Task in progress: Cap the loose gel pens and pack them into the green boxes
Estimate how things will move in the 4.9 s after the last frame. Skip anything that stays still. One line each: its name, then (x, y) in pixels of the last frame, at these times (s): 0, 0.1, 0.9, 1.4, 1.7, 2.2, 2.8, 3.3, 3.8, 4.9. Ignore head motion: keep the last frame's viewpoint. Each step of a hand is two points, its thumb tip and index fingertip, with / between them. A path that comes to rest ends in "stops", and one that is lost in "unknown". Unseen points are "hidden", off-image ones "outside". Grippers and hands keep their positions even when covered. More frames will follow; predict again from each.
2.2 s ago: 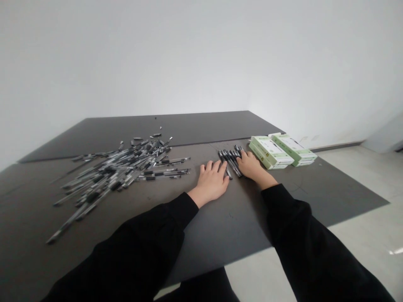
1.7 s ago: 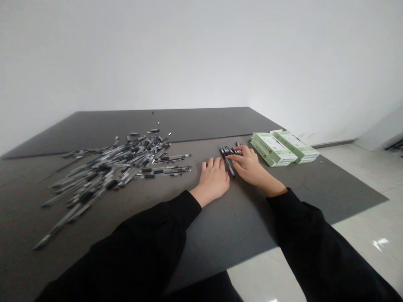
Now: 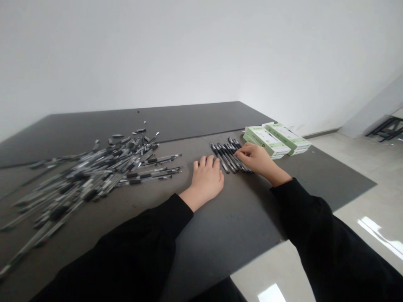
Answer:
left hand: (219, 171)/(219, 162) (219, 171)/(218, 162) (219, 171)/(218, 161) (219, 170)/(218, 161) (219, 170)/(218, 160) (219, 170)/(218, 161) (219, 170)/(218, 160) (219, 170)/(218, 161) (220, 172)/(219, 163) (109, 169)/(127, 172)
right hand: (237, 153)/(235, 160) (237, 154)/(235, 160) (241, 155)/(238, 160) (245, 155)/(243, 160) (245, 156)/(243, 162) (247, 156)/(246, 162) (248, 156)/(248, 162) (251, 155)/(255, 163) (251, 150)/(254, 159) (142, 174)/(144, 178)

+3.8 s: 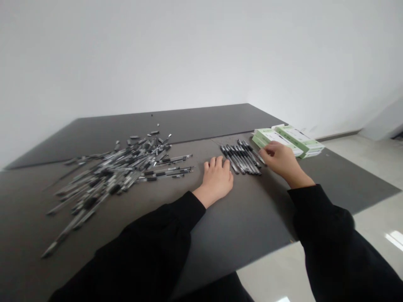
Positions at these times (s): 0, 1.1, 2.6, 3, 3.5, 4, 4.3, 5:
clear gel pen barrel with black grip: hidden (150, 168) (134, 174) (144, 183) (147, 185) (147, 191) (144, 193) (121, 171)
thin ink refill: hidden hidden (161, 154) (180, 154) (178, 154) (174, 158) (156, 171) hidden
left hand: (229, 173)/(228, 164) (133, 167)/(147, 170) (149, 177)/(151, 184) (153, 183)/(159, 193) (150, 181)/(157, 195) (151, 185)/(155, 201) (148, 184)/(151, 201) (124, 159)/(130, 171)
right hand: (260, 153)/(263, 161) (160, 172)/(160, 176) (165, 157)/(179, 149) (175, 140)/(175, 157) (171, 143)/(174, 160) (166, 149)/(171, 164) (141, 178)/(146, 177) (162, 160)/(159, 163)

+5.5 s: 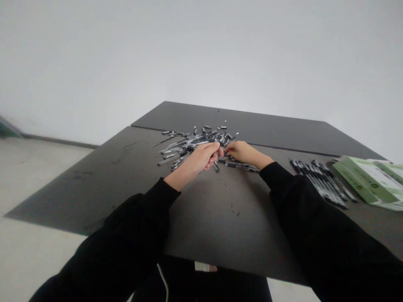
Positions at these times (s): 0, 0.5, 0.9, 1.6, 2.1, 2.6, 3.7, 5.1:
clear gel pen barrel with black grip: (215, 150) (215, 150) (225, 153) (236, 171) (236, 170) (237, 168) (241, 165) (215, 142)
small silver pen tip: hidden hidden (246, 134) (256, 158) (248, 164) (245, 165) (258, 158) (233, 128)
left hand: (220, 144)/(222, 156) (219, 144)/(221, 155) (227, 152)/(228, 164) (242, 167)/(240, 181) (241, 168)/(240, 180) (245, 168)/(241, 176) (239, 161)/(232, 166) (218, 140)/(218, 149)
right hand: (231, 152)/(224, 154) (230, 154)/(226, 158) (247, 137)/(243, 135) (258, 156)/(254, 155) (248, 163)/(246, 162) (247, 163)/(245, 165) (260, 155)/(256, 158) (233, 152)/(228, 156)

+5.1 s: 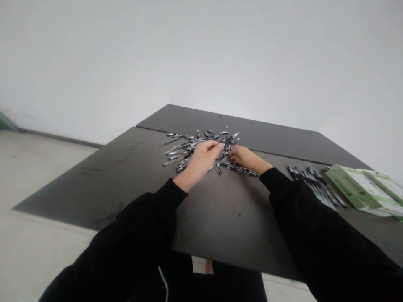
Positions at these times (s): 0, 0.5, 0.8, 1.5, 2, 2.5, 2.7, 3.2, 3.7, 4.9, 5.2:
clear gel pen barrel with black grip: (223, 147) (237, 158) (243, 162) (242, 162) (257, 159) (330, 178) (327, 186) (325, 188) (325, 188) hidden hidden
small silver pen tip: (237, 134) (254, 152) (257, 158) hidden hidden hidden hidden hidden hidden hidden hidden
clear and black pen cap: (230, 156) (275, 143) (265, 152) (256, 157) (267, 151) (321, 167) hidden hidden hidden hidden hidden
clear gel pen barrel with black grip: hidden hidden hidden hidden hidden (249, 172) (249, 172) (249, 172) (251, 180) (273, 154) (270, 158)
left hand: (222, 145)/(222, 153) (234, 158)/(232, 165) (237, 163)/(237, 169) (237, 162)/(237, 171) (247, 161)/(241, 172) (236, 171)/(240, 179) (230, 167)/(233, 175) (225, 161)/(228, 169) (224, 162)/(227, 168) (231, 143)/(230, 146) (230, 144)/(232, 146)
right hand: (234, 157)/(229, 160) (280, 137)/(277, 134) (269, 148)/(268, 146) (261, 154)/(259, 152) (256, 157)/(247, 154) (319, 176)/(318, 180) (313, 184)/(313, 189) (250, 174)/(249, 172) (255, 186)/(255, 190) (263, 167)/(257, 167) (260, 171)/(254, 170)

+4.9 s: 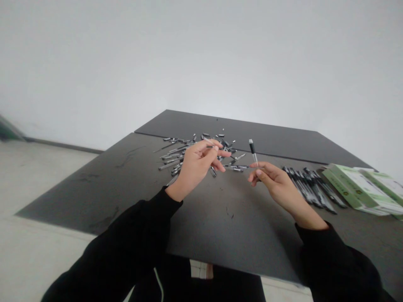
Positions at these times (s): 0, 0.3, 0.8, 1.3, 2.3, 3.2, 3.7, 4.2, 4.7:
clear gel pen barrel with black grip: (254, 156) (251, 160) (248, 162) (237, 168) (237, 171) (236, 171) (236, 165) (206, 128) (204, 140)
thin ink refill: (212, 146) (215, 148) (227, 144) (218, 139) (208, 141) (210, 144) (231, 132) hidden hidden
left hand: (220, 146)/(221, 148) (220, 146)/(223, 148) (226, 159)/(235, 153) (222, 149)/(218, 143) (222, 145)/(218, 149) (224, 147)/(218, 151) (234, 159)/(238, 157) (213, 143)/(213, 156) (205, 151)/(201, 163)
right hand: (254, 169)/(249, 168) (252, 172)/(247, 171) (251, 173)/(246, 172) (244, 179)/(239, 179) (244, 179)/(239, 181) (245, 179)/(239, 181) (239, 179)/(233, 179) (256, 153)/(250, 153) (240, 141)/(233, 140)

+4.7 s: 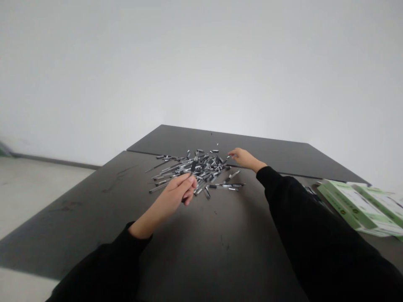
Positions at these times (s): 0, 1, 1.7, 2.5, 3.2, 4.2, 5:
clear gel pen barrel with black grip: (191, 174) (208, 191) (211, 192) (208, 193) (203, 202) (200, 186) (198, 184)
small silver pen tip: (229, 157) (220, 178) (217, 189) (211, 197) (208, 199) (193, 181) (179, 184)
left hand: (197, 176)/(194, 188) (212, 196)/(209, 208) (212, 198)/(210, 210) (209, 189)/(209, 194) (209, 187)/(211, 204) (202, 188)/(208, 186) (199, 185)/(205, 181)
right hand: (234, 157)/(227, 156) (232, 170)/(230, 172) (231, 176)/(230, 179) (225, 183)/(224, 185) (221, 185)/(219, 188) (210, 174)/(210, 181) (208, 176)/(212, 180)

